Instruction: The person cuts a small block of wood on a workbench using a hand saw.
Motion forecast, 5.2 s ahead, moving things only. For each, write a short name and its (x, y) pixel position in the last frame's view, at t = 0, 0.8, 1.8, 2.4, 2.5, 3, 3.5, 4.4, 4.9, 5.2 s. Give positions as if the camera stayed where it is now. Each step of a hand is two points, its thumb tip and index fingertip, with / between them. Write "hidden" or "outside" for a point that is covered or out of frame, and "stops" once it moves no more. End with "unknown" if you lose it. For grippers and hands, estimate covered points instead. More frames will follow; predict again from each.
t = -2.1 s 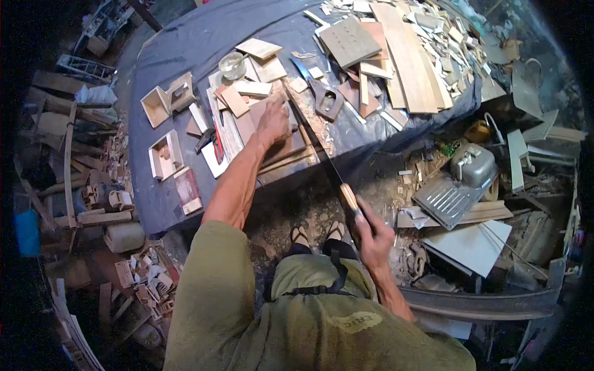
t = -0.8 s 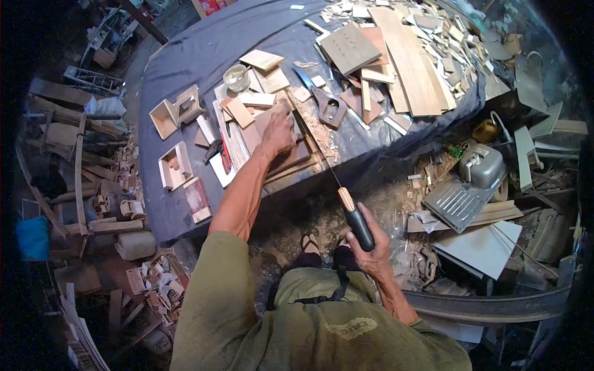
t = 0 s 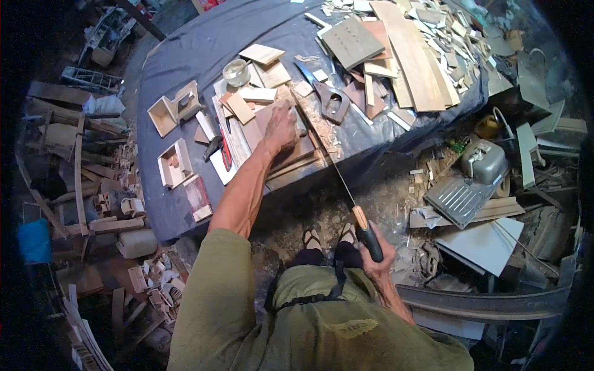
hand saw with black and orange handle: (339, 179) (339, 172) (346, 178) (353, 196) (360, 201) (372, 186) (369, 183) (360, 178) stops
small wood block: (299, 122) (297, 121) (298, 122) (299, 122) (298, 120) (295, 119) (294, 117) (290, 113) (289, 110) (300, 119)
left hand: (302, 131)/(293, 118) (297, 129)/(290, 119) (302, 128)/(292, 119) (298, 131)/(290, 122) (299, 132)/(292, 118) (297, 131)/(292, 97) (288, 122)/(288, 98) (281, 108)/(281, 103) (290, 109)/(292, 111) (293, 107)/(289, 103)
right hand: (363, 242)/(371, 220) (362, 235)/(368, 213) (374, 248)/(381, 223) (381, 267)/(390, 242) (387, 275)/(398, 251) (392, 263)/(404, 238) (390, 257)/(403, 232) (382, 254)/(394, 229) (381, 249)/(394, 225) (377, 247)/(390, 222)

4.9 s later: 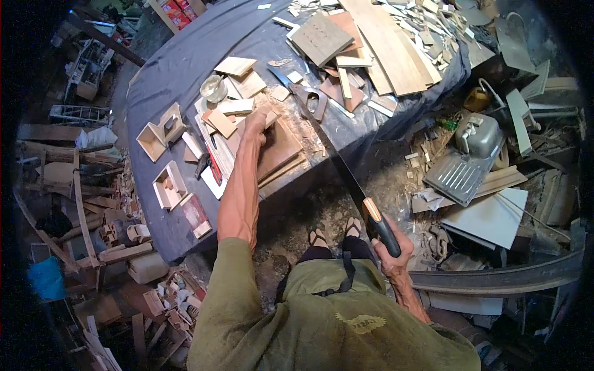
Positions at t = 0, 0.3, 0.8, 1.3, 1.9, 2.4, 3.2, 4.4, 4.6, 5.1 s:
hand saw with black and orange handle: (343, 170) (341, 170) (327, 170) (321, 173) (320, 186) (315, 189) (322, 182) (315, 177) (315, 173) (316, 168)
small wood block: (268, 117) (279, 124) (279, 127) (278, 126) (281, 126) (278, 124) (280, 126) (282, 126) (281, 125) (285, 130)
right hand: (375, 241)/(385, 215) (371, 240)/(380, 213) (359, 236)/(366, 208) (354, 239)/(361, 210) (350, 252)/(358, 224) (345, 257)/(349, 230) (350, 249)/(360, 222) (345, 240)/(353, 214) (345, 233)/(352, 206) (344, 224)/(350, 198)

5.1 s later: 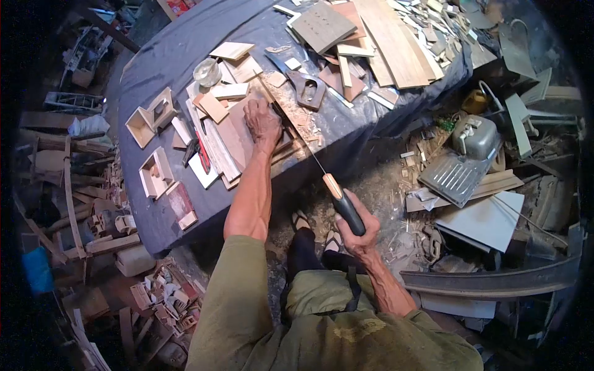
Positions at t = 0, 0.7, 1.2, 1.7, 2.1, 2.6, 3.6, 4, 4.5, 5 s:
hand saw with black and orange handle: (313, 155) (316, 159) (318, 162) (314, 155) (320, 162) (311, 151) (312, 152) (307, 144) (316, 157) (328, 177)
right hand: (341, 218)/(348, 189) (346, 221)/(352, 195) (351, 224)/(356, 199) (348, 221)/(353, 194) (350, 226)/(357, 201) (345, 215)/(349, 188) (344, 217)/(348, 191) (339, 211)/(344, 186) (348, 226)/(353, 201) (356, 244)/(360, 219)

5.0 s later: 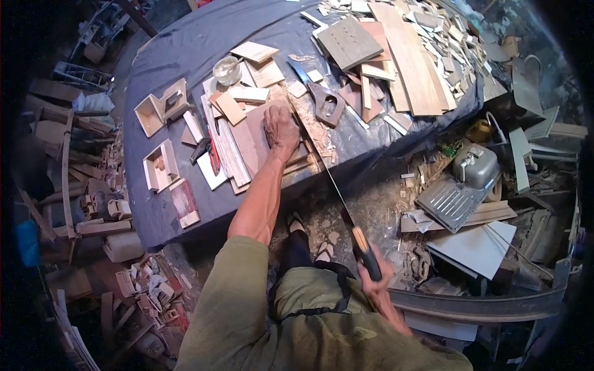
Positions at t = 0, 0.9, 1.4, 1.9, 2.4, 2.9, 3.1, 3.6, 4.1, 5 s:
hand saw with black and orange handle: (341, 197) (341, 204) (335, 183) (328, 168) (331, 173) (339, 191) (330, 170) (336, 173) (342, 199) (346, 201)
right hand: (360, 263)/(367, 240) (361, 268)/(370, 247) (359, 251)/(368, 227) (351, 234)/(358, 210) (354, 242)/(362, 217) (362, 259)/(368, 236) (355, 238)/(362, 211) (362, 243)/(369, 216) (366, 268)/(376, 244) (369, 271)/(375, 247)

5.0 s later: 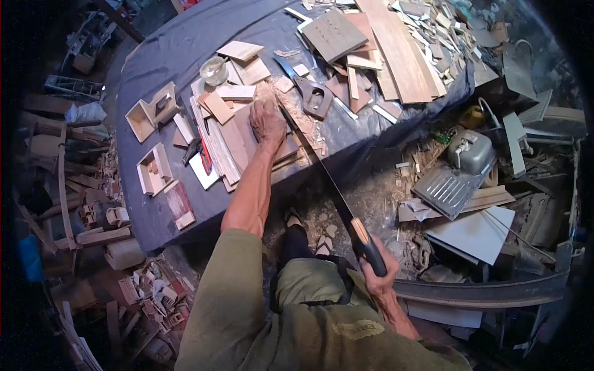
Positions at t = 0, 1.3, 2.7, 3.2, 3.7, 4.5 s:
hand saw with black and orange handle: (337, 192) (353, 193) (342, 174) (338, 174) (335, 179) (331, 184)
small wood block: (283, 120) (284, 118) (271, 116) (272, 112) (279, 123) (280, 123)
left hand: (274, 113)/(272, 106) (273, 110)/(270, 105) (257, 107)/(254, 104) (260, 102)/(261, 105) (276, 120)/(267, 104) (286, 136)/(275, 112)
right hand: (364, 262)/(369, 236) (379, 272)/(391, 246) (371, 250)/(383, 221) (367, 251)/(379, 222) (363, 255)/(373, 226) (363, 254)/(372, 226)

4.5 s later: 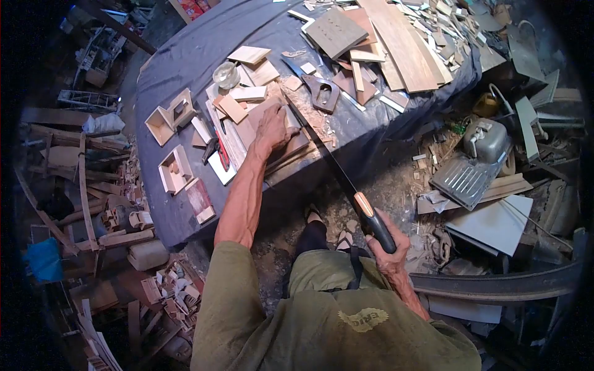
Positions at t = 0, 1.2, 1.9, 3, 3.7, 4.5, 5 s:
hand saw with black and orange handle: (337, 170) (336, 178) (331, 171) (360, 192) (322, 144) (320, 145) (324, 152)
left hand: (297, 130)/(285, 109) (292, 130)/(287, 122) (293, 129)/(286, 122) (294, 131)/(287, 116) (296, 133)/(288, 112) (296, 132)/(286, 116) (290, 132)/(286, 122)
right hand: (371, 237)/(378, 208) (366, 233)/(371, 208) (361, 222)/(360, 203) (389, 250)/(393, 233) (352, 184)/(352, 171) (351, 188)/(352, 175) (355, 205)/(357, 183)

